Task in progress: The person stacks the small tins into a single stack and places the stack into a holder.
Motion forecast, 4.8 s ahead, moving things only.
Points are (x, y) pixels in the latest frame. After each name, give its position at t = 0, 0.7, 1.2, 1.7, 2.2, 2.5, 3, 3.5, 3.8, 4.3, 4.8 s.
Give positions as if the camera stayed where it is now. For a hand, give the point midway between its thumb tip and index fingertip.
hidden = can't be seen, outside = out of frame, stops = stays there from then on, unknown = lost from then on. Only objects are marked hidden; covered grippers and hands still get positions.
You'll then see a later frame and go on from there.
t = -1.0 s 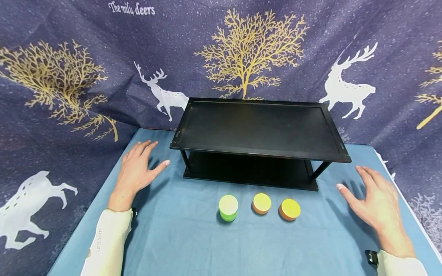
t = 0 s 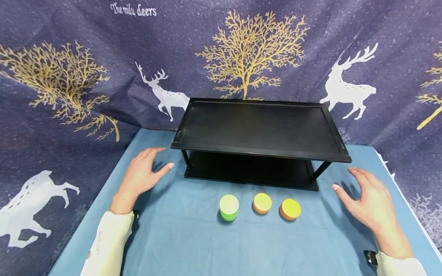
left hand: (166, 157) (172, 162) (180, 167) (189, 172) (198, 174) (204, 178) (217, 184) (222, 195) (224, 200) (227, 205) (229, 210)
right hand: (343, 178) (338, 182) (331, 184) (324, 183) (320, 184) (316, 186) (311, 187) (303, 191) (300, 193) (297, 197) (293, 202)

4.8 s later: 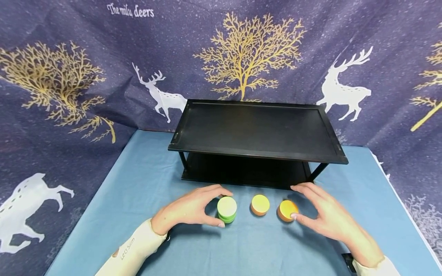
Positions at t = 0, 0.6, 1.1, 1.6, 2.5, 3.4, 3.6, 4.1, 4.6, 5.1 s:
right hand: (290, 203) (289, 213) (288, 215) (286, 215) (286, 215) (286, 215) (286, 215) (287, 214) (287, 211) (288, 210)

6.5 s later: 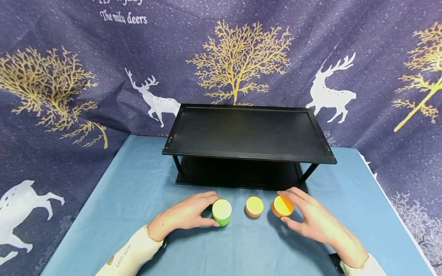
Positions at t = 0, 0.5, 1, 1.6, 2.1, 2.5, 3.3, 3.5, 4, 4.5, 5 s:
larger orange tin with yellow top: (282, 206) (282, 206) (280, 205) (278, 205) (276, 205) (273, 204) (269, 203) (268, 203) (266, 203) (265, 203) (262, 203)
right hand: (279, 209) (278, 208) (277, 208) (274, 208) (272, 208) (270, 208) (265, 207) (264, 207) (262, 206) (261, 206) (258, 207)

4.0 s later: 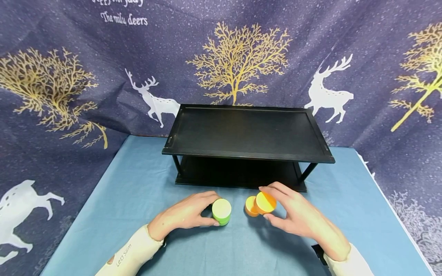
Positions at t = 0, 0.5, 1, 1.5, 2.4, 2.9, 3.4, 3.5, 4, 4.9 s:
larger orange tin with yellow top: (265, 202) (264, 202) (262, 202) (259, 203) (253, 205) (251, 205) (248, 206) (247, 206) (244, 206) (240, 206)
right hand: (261, 205) (260, 205) (257, 206) (255, 206) (250, 207) (246, 208) (243, 208) (243, 208) (240, 209) (236, 209)

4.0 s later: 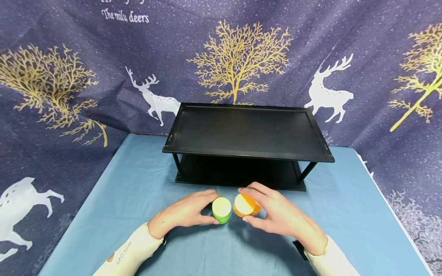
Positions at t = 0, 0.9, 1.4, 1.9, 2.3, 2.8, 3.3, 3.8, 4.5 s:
larger orange tin with yellow top: (244, 205) (240, 205) (238, 205) (235, 204) (232, 203) (229, 203) (226, 202) (223, 203) (221, 204)
right hand: (240, 208) (236, 207) (234, 207) (230, 206) (228, 206) (225, 205) (222, 204) stops

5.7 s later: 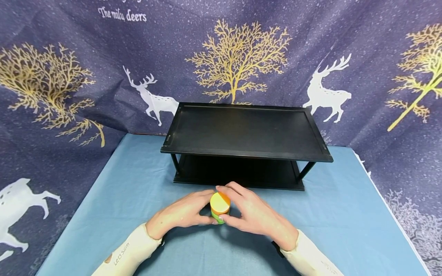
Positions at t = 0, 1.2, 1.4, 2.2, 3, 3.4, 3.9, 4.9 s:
right hand: (217, 204) (227, 206) (229, 206) (236, 208) (243, 205) (245, 205) (247, 206) (249, 208)

